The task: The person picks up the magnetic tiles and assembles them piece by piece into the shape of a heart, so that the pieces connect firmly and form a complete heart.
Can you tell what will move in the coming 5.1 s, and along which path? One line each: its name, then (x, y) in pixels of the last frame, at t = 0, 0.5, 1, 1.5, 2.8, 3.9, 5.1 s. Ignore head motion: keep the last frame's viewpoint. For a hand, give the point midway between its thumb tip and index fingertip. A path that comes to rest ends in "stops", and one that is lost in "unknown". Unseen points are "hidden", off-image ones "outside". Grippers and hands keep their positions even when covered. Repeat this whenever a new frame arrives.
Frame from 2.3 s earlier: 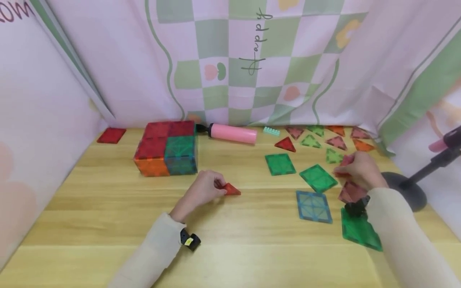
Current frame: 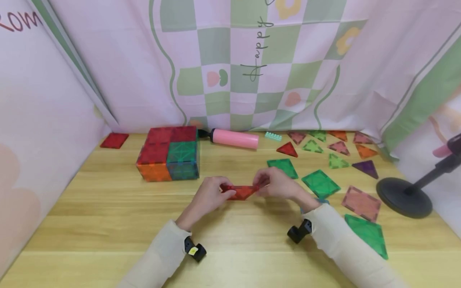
red triangle tile: (233, 194) (231, 193) (232, 193) (232, 193) (232, 193) (231, 193) (220, 166)
red triangle tile: (246, 191) (245, 191) (245, 191) (245, 191) (244, 191) (243, 192) (226, 160)
red triangle tile: (287, 150) (287, 150) (285, 149) (288, 151) (262, 191) (257, 193) (233, 155)
left hand: (245, 191) (245, 190) (244, 190) (245, 190) (245, 191) (242, 191) (228, 168)
right hand: (265, 189) (301, 151) (297, 149) (301, 151) (277, 191) (274, 190) (341, 161)

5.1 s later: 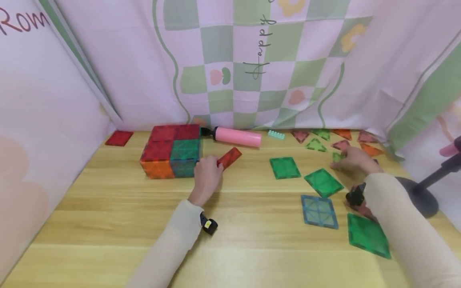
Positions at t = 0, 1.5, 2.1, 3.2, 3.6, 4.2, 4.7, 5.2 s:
red triangle tile: (235, 154) (229, 147) stops
light green triangle tile: (337, 158) (271, 182) (242, 198) (230, 197) stops
left hand: (230, 166) (229, 159) (227, 162) (239, 199) stops
right hand: (345, 160) (285, 180) (259, 199) (244, 200) (290, 160) (323, 146) (323, 148) (324, 150)

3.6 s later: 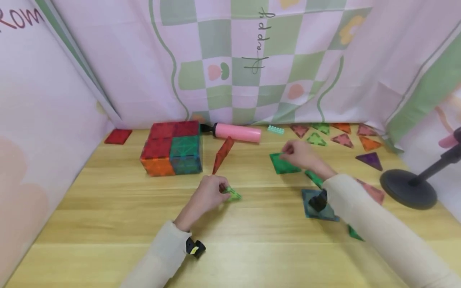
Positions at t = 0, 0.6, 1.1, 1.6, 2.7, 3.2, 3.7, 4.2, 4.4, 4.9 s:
light green triangle tile: (316, 140) (316, 140) (312, 140) (312, 143) (262, 187) (243, 192) (244, 192) stops
right hand: (291, 154) (323, 140) (323, 142) (324, 144) (275, 187) (256, 192) (256, 193) (270, 184) (299, 166) (366, 150)

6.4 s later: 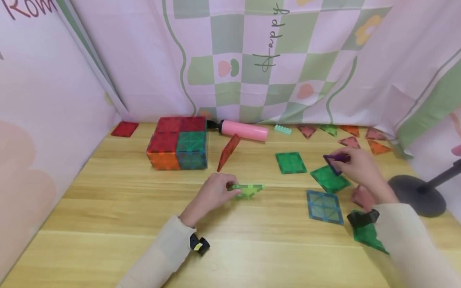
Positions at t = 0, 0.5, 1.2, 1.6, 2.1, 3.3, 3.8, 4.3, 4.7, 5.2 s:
light green triangle tile: (238, 192) (239, 192) (238, 192) (239, 193) (241, 184) (246, 154) (244, 154) (244, 157) (241, 161) (240, 164)
light green triangle tile: (251, 190) (252, 190) (251, 190) (251, 190) (253, 180) (251, 147) (248, 148) (249, 150) (245, 152) (244, 154)
purple triangle tile: (334, 162) (291, 182) (265, 193) (265, 194) (266, 181) (255, 143) (252, 143) stops
pink triangle tile: (350, 142) (350, 142) (350, 142) (350, 142) (350, 142) (346, 142) (348, 144) (344, 146) stops
left hand: (249, 192) (250, 192) (249, 192) (250, 193) (251, 184) (254, 158) (254, 159) (255, 160) (249, 167) (248, 171)
right hand: (340, 159) (304, 178) (277, 192) (276, 192) (293, 178) (351, 145) stops

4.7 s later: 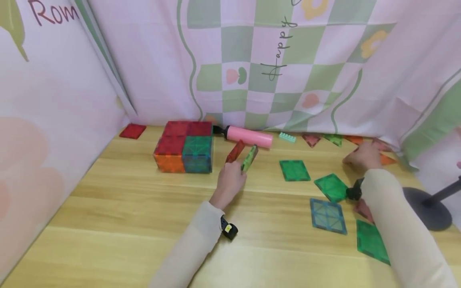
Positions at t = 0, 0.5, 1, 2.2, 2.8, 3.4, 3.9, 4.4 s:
pink triangle tile: (349, 158) (348, 158) (319, 167) (262, 199) (249, 200) stops
left hand: (253, 173) (252, 177) (251, 177) (245, 185) (256, 206) stops
right hand: (359, 159) (358, 157) (328, 166) (271, 201) (258, 205) (265, 205) (301, 164) (318, 147)

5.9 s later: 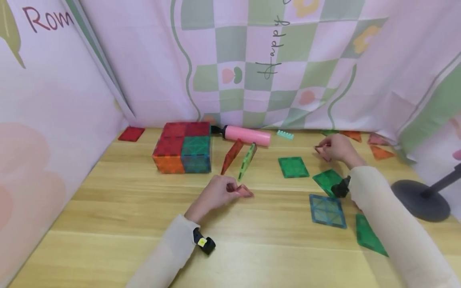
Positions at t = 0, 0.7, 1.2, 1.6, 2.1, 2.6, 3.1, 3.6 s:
pink triangle tile: (322, 150) (285, 171) (255, 187) (252, 186) (253, 185) (258, 185) stops
left hand: (248, 194) (248, 190) (248, 190) (248, 190) (259, 187) stops
right hand: (331, 146) (292, 169) (264, 183) (261, 184) (260, 185) (289, 169) (361, 149) unknown

